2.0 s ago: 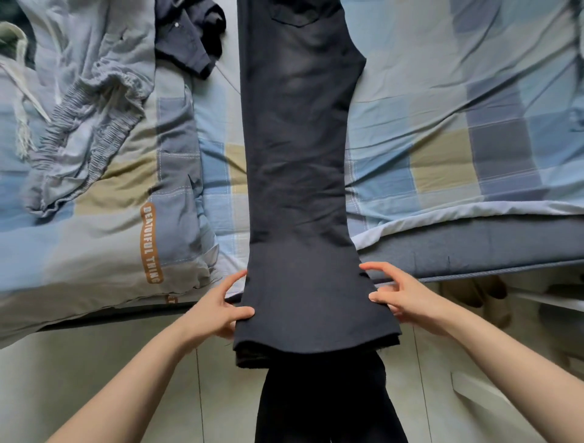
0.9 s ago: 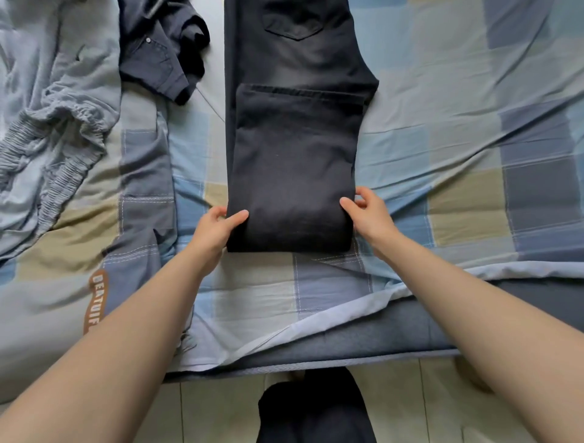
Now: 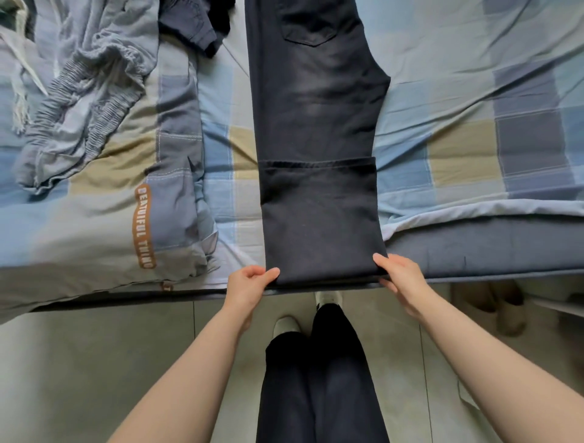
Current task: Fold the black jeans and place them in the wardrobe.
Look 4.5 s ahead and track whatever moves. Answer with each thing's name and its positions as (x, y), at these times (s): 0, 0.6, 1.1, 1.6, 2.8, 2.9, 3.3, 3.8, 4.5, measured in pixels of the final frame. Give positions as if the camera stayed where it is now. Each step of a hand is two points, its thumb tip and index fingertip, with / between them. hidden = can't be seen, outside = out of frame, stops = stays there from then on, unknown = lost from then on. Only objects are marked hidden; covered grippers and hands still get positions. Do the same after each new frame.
black jeans: (318, 132) (329, 139) (325, 75) (315, 84) (316, 87) (317, 87) (317, 152) (324, 156) (317, 153)
left hand: (278, 268)/(272, 273) (274, 300)/(251, 309) (265, 60)/(252, 72) (281, 155)/(276, 149) (282, 164)/(282, 169) (283, 164)/(283, 169) (296, 245)/(276, 253) (326, 168)/(318, 141) (342, 217)/(342, 216)
right hand: (374, 257)/(372, 266) (407, 292)/(399, 288) (416, 27)/(398, 46) (368, 138)/(371, 152) (363, 150)/(356, 165) (363, 151)/(355, 163) (378, 235)/(382, 247) (407, 183)/(409, 180) (358, 183)/(368, 182)

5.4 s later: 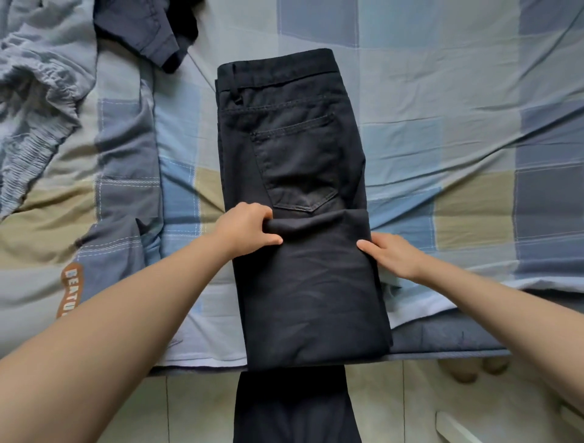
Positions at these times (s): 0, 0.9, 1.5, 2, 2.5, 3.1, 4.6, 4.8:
black jeans: (299, 215) (297, 207) (312, 257) (296, 189) (291, 193) (295, 196) hidden hidden
left hand: (283, 240)/(266, 232) (250, 250)/(277, 244) (250, 276)/(260, 269) (243, 252)/(242, 237) (281, 239)/(270, 197) (257, 222)/(231, 192) unknown
right hand: (358, 241)/(363, 255) (360, 225)/(328, 222) (374, 233)/(373, 237) (370, 216)/(362, 219) (333, 217)/(345, 177) (336, 211)/(352, 174) unknown

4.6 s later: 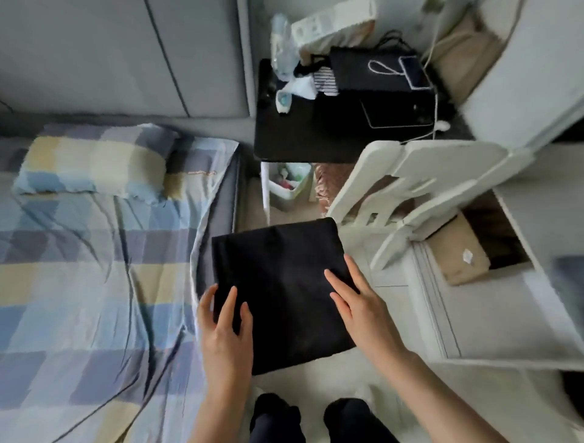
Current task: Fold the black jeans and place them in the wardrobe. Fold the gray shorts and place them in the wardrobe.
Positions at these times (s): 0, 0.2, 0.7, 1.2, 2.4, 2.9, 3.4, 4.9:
black jeans: (283, 292) (385, 283) outside outside outside outside outside hidden
left hand: (244, 307)/(235, 289) (333, 285)/(320, 265) (522, 278)/(514, 262) outside outside (573, 260)/outside outside outside
right hand: (331, 299)/(325, 273) (421, 301)/(419, 275) outside outside outside outside outside outside

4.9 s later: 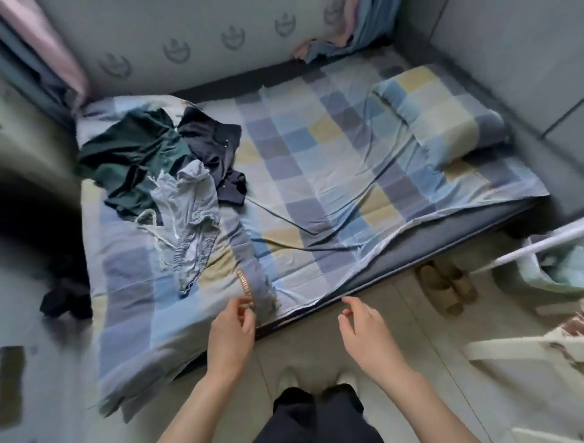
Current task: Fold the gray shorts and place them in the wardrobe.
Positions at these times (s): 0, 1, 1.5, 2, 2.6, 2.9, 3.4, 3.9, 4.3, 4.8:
gray drawstring shorts: (187, 219) (184, 212) (164, 210) (149, 197) (247, 192) (360, 196) (452, 166) (420, 146) (387, 127) (383, 88)
left hand: (248, 307)/(253, 303) (179, 277)/(169, 278) (172, 265)/(169, 263) (179, 251)/(190, 249) (220, 247)/(244, 240) (265, 212)/(267, 214) (312, 146)/(311, 149) (279, 154)/(287, 151) (277, 126)/(277, 121) (292, 102)/(279, 101)
right hand: (343, 313)/(343, 296) (208, 254)/(208, 255) (182, 273)/(184, 270) (175, 237)/(179, 233) (266, 159)/(275, 167) (417, 172)/(407, 178) (540, 146)/(531, 152) (529, 118)/(514, 133) (461, 110)/(465, 116) (458, 89)/(460, 85)

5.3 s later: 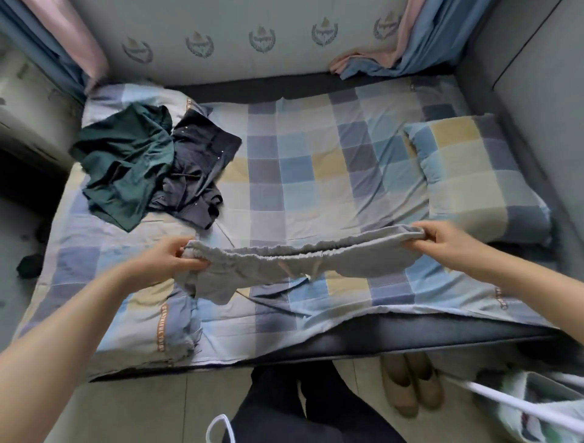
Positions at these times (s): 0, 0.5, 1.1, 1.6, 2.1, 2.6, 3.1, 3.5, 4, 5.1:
gray drawstring shorts: (301, 260) (300, 283) (288, 283) (283, 250) (283, 250) (286, 254) (293, 262) (293, 262) (290, 264) (279, 263)
left hand: (206, 267)/(206, 260) (216, 242)/(212, 244) (242, 244)/(242, 244) (254, 220)/(244, 214) (295, 308)/(295, 309) (270, 283)/(272, 283) (293, 237)/(298, 231) (293, 254)/(295, 241) (321, 273)/(314, 280) (303, 301)/(304, 303)
right hand: (403, 244)/(400, 245) (380, 230)/(380, 238) (336, 234)/(336, 238) (330, 206)/(335, 197) (299, 273)/(286, 270) (302, 283)/(291, 268) (297, 290)/(292, 273) (307, 294)/(298, 282) (350, 289)/(350, 287) (324, 217)/(326, 219)

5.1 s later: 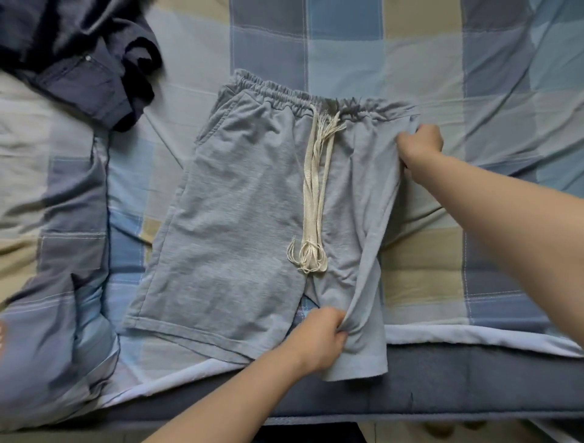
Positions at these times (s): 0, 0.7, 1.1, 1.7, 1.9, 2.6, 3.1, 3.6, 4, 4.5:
gray drawstring shorts: (287, 224) (240, 235) (237, 231) (235, 218) (238, 216) (241, 226) (264, 264) (267, 248) (262, 248) (254, 244)
left hand: (340, 331)/(343, 337) (140, 315)/(142, 321) (125, 319)/(123, 303) (149, 281)/(144, 288) (146, 283)/(146, 290) (149, 311)/(144, 316) (184, 371)/(192, 369) (286, 349)/(301, 325) (350, 338)/(320, 301) (264, 344)/(266, 341)
right hand: (400, 134)/(404, 140) (223, 84)/(233, 89) (199, 124)/(183, 124) (283, 282)/(272, 290) (286, 273)/(275, 270) (276, 331)/(273, 327) (328, 342)/(331, 347) (354, 298)/(359, 287) (315, 301)/(330, 302) (308, 324)/(287, 311)

